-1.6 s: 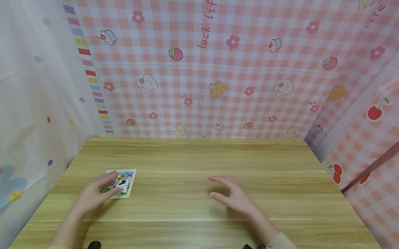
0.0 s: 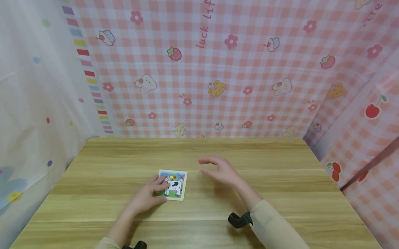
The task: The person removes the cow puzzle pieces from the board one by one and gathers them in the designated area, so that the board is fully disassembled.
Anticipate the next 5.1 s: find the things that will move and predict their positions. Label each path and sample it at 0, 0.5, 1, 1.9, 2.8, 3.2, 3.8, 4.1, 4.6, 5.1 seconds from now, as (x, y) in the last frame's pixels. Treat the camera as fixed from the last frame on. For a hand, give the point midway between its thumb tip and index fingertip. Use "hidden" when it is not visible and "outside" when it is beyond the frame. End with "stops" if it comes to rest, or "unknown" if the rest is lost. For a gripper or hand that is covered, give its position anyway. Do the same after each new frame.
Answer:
wooden cow puzzle board: (171, 185) (195, 188) (204, 188) stops
blue puzzle piece with cow ear: (164, 176) (187, 178) (194, 179) (195, 179) (195, 179) (196, 179) stops
blue puzzle piece with yellow flower: (173, 177) (196, 180) (204, 179) stops
blue puzzle piece with red-roofed barn: (181, 178) (204, 181) (212, 180) hidden hidden hidden hidden hidden hidden hidden
puzzle piece with pink cow snout: hidden (186, 187) (190, 187) (196, 187) stops
left hand: (169, 188) (192, 192) (203, 193) (193, 180) stops
right hand: (199, 163) (204, 164) (208, 166) (198, 171) (193, 177) (193, 178) (192, 179) (193, 178) (195, 175) (199, 174)

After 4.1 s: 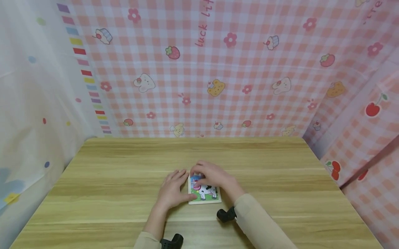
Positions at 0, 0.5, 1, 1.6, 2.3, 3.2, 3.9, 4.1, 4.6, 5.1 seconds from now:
blue puzzle piece with cow ear: (195, 179) (195, 179) (198, 178) (236, 172) (251, 174) stops
right hand: (192, 178) (194, 175) (199, 174) (234, 168) (248, 169) (250, 167) (230, 166) (218, 170) (201, 180) (199, 181)

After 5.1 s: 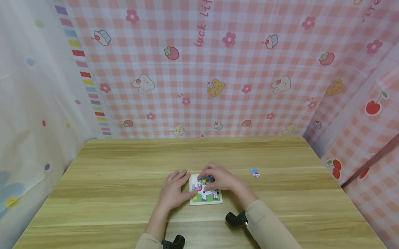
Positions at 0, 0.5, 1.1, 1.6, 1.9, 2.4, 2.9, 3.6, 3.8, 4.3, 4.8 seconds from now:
blue puzzle piece with yellow flower: (204, 180) (205, 180) (204, 180) (204, 179) (204, 179) (205, 179) (211, 178) (251, 175) (257, 173) (268, 172) (266, 172)
left hand: (192, 181) (194, 186) stops
right hand: (200, 181) (200, 181) (200, 180) (200, 179) (200, 177) (202, 175) (212, 173) (249, 170) (256, 169) (264, 167) (264, 166)

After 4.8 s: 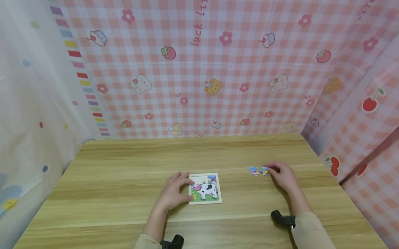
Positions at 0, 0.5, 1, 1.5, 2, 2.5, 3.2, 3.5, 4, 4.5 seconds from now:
right hand: (262, 165) (262, 164) (263, 162) (257, 161) (226, 171) (209, 181) (208, 183) (208, 182) (208, 179) (209, 175)

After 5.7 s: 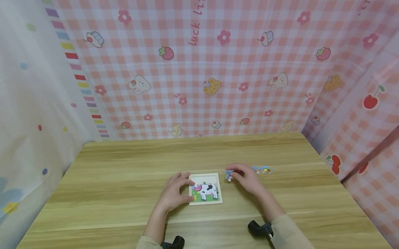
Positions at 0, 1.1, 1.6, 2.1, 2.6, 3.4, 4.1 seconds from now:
blue puzzle piece with red-roofed barn: (229, 176) (276, 172) stops
right hand: (226, 169) (272, 165) (273, 164) (272, 164) (277, 161) (226, 172) (198, 185)

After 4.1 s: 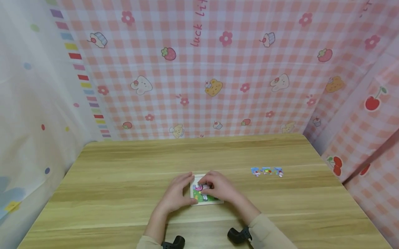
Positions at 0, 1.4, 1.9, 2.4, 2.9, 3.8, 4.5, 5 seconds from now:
puzzle piece with pink cow snout: (198, 188) (198, 188) (198, 187) (198, 187) (201, 185) (253, 184) (261, 182) (260, 182)
right hand: (199, 185) (199, 186) (199, 186) (199, 185) (201, 181) (251, 180) (258, 178) (258, 177)

